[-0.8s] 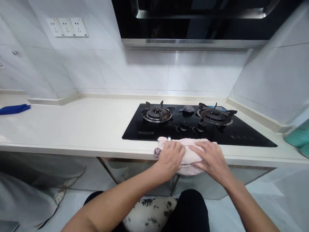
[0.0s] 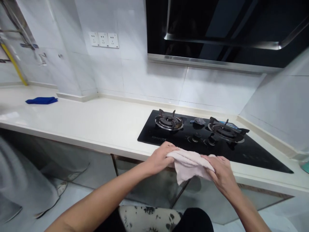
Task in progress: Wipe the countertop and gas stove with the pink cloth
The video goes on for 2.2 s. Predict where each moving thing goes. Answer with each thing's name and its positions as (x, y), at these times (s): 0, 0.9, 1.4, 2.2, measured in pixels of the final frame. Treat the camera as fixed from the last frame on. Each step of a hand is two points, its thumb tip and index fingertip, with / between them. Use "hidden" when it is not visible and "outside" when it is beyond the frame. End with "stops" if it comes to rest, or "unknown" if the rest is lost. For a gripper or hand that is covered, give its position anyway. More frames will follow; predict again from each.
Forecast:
pink cloth: (192, 164) (171, 147) (136, 137) (188, 144)
left hand: (172, 159)/(180, 152) (113, 134)/(113, 133) (114, 130)/(114, 132) (111, 130)/(111, 132)
right hand: (207, 166)/(201, 158) (168, 151)/(167, 144) (126, 141)/(130, 132) (188, 146)/(189, 143)

